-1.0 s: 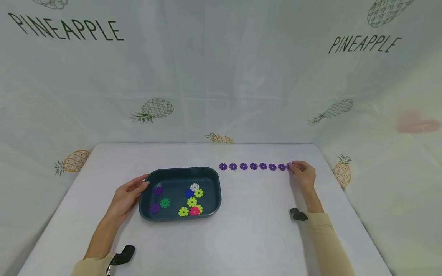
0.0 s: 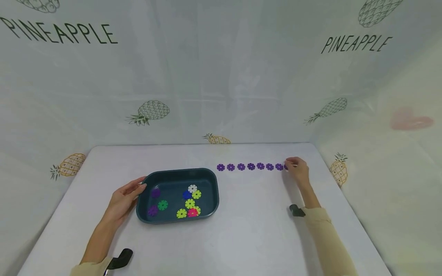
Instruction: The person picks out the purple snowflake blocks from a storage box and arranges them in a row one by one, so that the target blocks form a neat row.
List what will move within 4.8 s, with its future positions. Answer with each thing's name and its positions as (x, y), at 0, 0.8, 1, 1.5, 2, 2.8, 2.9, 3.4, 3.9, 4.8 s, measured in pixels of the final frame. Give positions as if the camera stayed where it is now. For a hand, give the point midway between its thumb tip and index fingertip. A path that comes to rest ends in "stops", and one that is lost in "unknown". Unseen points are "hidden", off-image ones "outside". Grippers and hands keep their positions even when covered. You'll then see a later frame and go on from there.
purple snowflake block: (152, 211) (152, 211) (152, 211) (152, 211) (152, 211) (152, 211) (152, 211) (152, 211) (153, 212) (168, 191)
right hand: (290, 162) (258, 157) (249, 158) (224, 161) (199, 167) (165, 185) (161, 189) (149, 204) (149, 217) (164, 195)

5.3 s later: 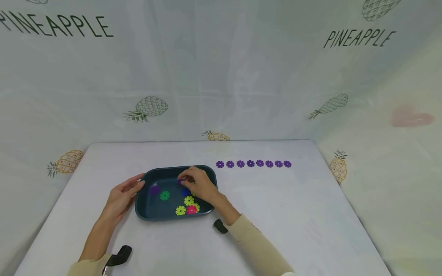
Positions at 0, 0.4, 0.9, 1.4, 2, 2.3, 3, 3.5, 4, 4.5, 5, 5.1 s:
purple snowflake block: (182, 181) (195, 173) (212, 168) (233, 161) (255, 159) (264, 159) (290, 159) (296, 162) stops
right hand: (179, 183) (194, 174) (214, 167) (236, 161) (259, 160) (269, 158) (296, 160) (302, 162) (302, 163) (304, 162) (291, 160) (287, 160)

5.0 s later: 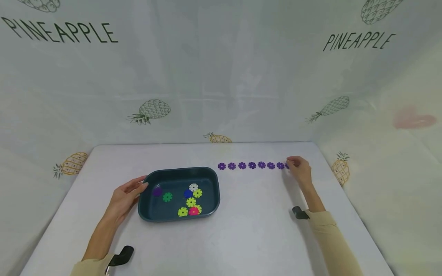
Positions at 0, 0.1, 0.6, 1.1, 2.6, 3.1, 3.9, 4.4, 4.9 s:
right hand: (292, 162) (288, 162) (271, 161) (250, 161) (181, 172) (165, 181) (153, 196) (153, 198) (157, 194)

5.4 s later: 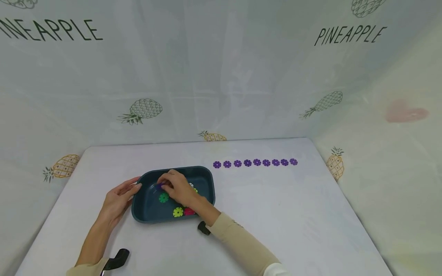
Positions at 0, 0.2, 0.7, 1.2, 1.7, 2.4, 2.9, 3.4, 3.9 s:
purple snowflake block: (160, 186) (167, 183) (181, 176) (195, 166) (213, 162) (243, 156) (267, 154) (290, 155) (301, 160)
right hand: (158, 187) (163, 185) (179, 176) (196, 166) (214, 162) (246, 156) (271, 154) (296, 154) (308, 159)

